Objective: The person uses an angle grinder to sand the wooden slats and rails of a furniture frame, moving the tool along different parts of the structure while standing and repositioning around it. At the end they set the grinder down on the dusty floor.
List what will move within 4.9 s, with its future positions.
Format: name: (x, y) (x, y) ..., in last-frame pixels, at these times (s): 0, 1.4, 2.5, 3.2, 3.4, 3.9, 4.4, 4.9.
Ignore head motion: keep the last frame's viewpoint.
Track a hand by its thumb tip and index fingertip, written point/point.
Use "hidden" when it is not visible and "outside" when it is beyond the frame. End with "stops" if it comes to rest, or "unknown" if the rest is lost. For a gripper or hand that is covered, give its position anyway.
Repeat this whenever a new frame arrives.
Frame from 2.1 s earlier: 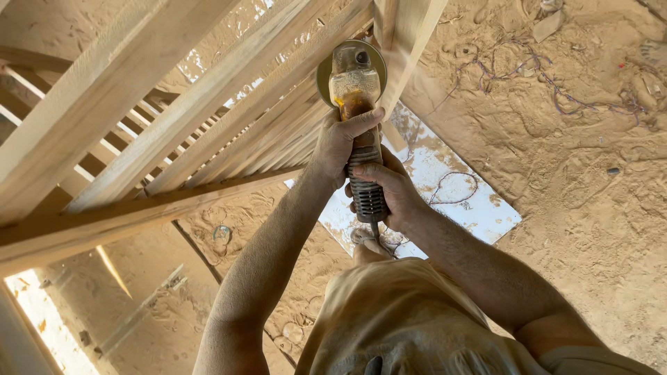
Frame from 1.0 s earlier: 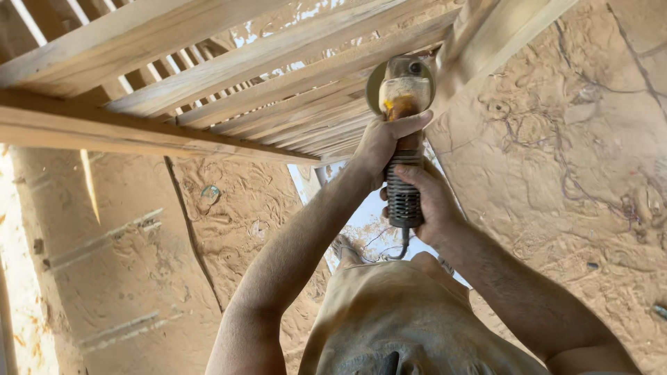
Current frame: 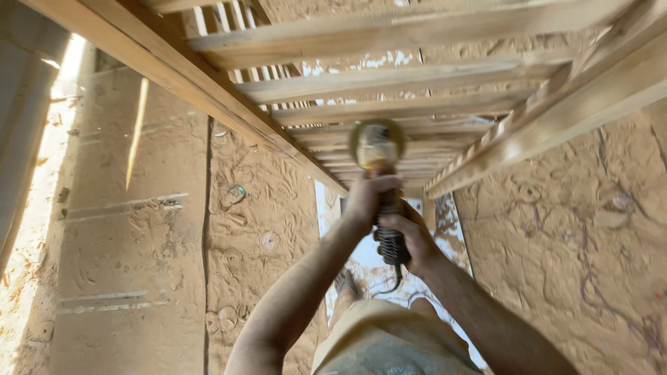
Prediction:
angle grinder: (382, 177) (482, 304) (399, 211) (373, 209) (407, 215) (436, 232) (432, 243) (448, 260)
left hand: (398, 180)/(393, 172) (508, 325)/(480, 304) (410, 214)/(407, 212) (382, 208)/(380, 206) (416, 216)/(413, 215) (444, 232)/(439, 231) (442, 245)/(435, 243) (457, 264)/(449, 260)
right hand: (386, 219)/(381, 206) (496, 371)/(490, 333) (396, 229)/(395, 229) (377, 225)/(377, 220) (409, 236)/(408, 230) (438, 252)/(437, 247) (439, 265)/(436, 253) (448, 282)/(448, 270)

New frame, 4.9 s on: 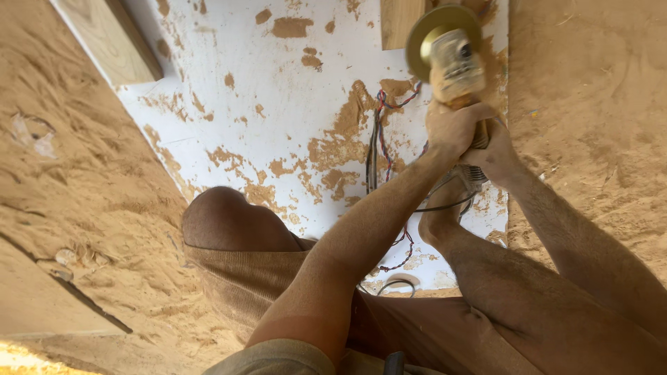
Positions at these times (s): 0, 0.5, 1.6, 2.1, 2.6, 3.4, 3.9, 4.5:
angle grinder: (462, 96) (405, 15) outside outside (384, 11) (473, 2) outside (506, 17)
left hand: (484, 108)/(463, 96) (430, 19)/(415, 13) outside outside (399, 10)/(388, 3) outside unknown
right hand: (453, 155)/(456, 121) (415, 83)/(410, 47) (357, 51)/(358, 18) (349, 40)/(346, 3) (382, 74)/(382, 45) (455, 65)/(465, 25) (488, 0)/outside (489, 61)/(491, 26)

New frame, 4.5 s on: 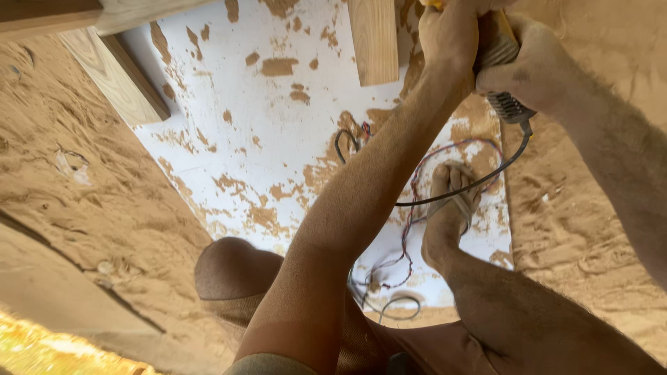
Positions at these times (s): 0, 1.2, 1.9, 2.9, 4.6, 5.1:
angle grinder: (493, 42) outside hidden hidden outside outside
black power cord: (459, 192) outside outside outside stops
left hand: outside/(473, 1) (333, 363)/(309, 368) (611, 364)/outside unknown
right hand: (477, 88)/(479, 51) outside unknown

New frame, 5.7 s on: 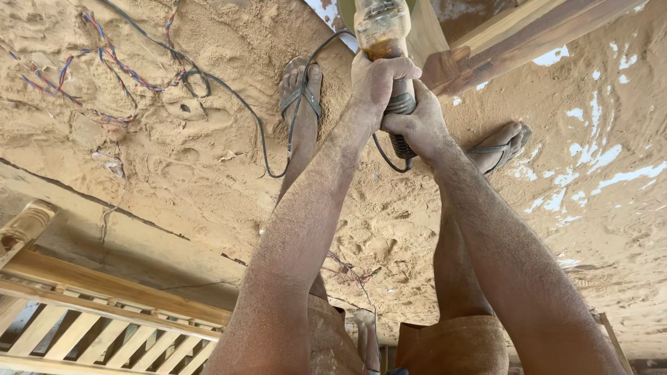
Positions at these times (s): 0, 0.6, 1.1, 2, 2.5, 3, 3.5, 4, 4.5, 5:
angle grinder: (391, 57) (421, 46) (401, 57) (391, 105) (421, 154) (406, 152) (435, 153) (425, 124) (440, 155) (410, 122)
left hand: (412, 68)/(399, 49) (440, 45)/(433, 28) (421, 70)/(407, 51) (413, 120)/(404, 103) (436, 173)/(428, 156) (425, 171)/(420, 163) (455, 168)/(449, 156) (447, 139)/(433, 121) (457, 173)/(452, 160) (433, 140)/(433, 139)
right hand: (378, 122)/(391, 92) (395, 96)/(408, 68) (384, 122)/(395, 94) (371, 159)/(381, 132) (394, 198)/(403, 180) (390, 201)/(398, 181) (422, 200)/(427, 175) (408, 177)/(417, 152) (421, 203)/(428, 180) (396, 179)/(404, 153)

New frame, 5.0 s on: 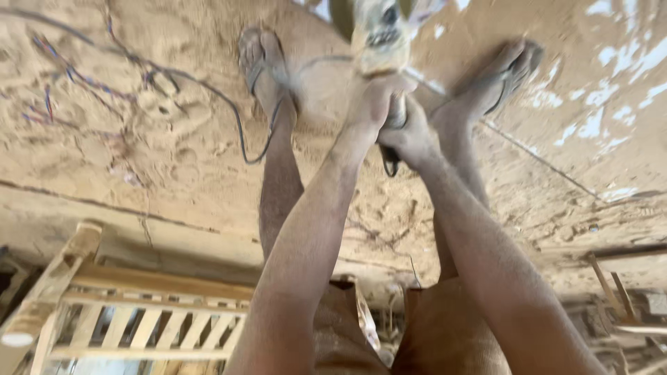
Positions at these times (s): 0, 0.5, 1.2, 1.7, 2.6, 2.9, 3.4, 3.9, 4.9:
angle grinder: (384, 68) (377, 86) (390, 89) (401, 95) (426, 103) (420, 101) (484, 21) (465, 48) outside
left hand: (413, 82)/(414, 81) (411, 92)/(405, 83) (424, 91)/(416, 80) (427, 110)/(419, 99) (446, 118)/(441, 102) (439, 126)/(434, 110) (510, 43)/(501, 32) (489, 56)/(478, 44) outside
right hand: (381, 136)/(388, 105) (389, 146)/(392, 115) (402, 147)/(400, 119) (401, 152)/(402, 118) (416, 161)/(424, 121) (410, 156)/(420, 122) (463, 103)/(469, 67) (473, 123)/(473, 74) outside

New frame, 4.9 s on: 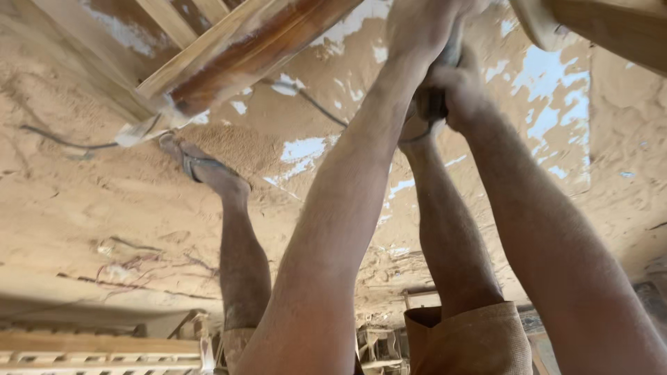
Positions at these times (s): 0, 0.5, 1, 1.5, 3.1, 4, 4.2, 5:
angle grinder: (446, 52) outside (464, 49) (423, 42) (510, 133) (435, 79) (422, 51) (485, 121)
right hand: (426, 79)/(423, 57) outside (429, 76)/(428, 62) (403, 63)/(408, 39) (505, 136)/(510, 119) (424, 100)/(432, 66) (404, 75)/(413, 44) (459, 150)/(457, 135)

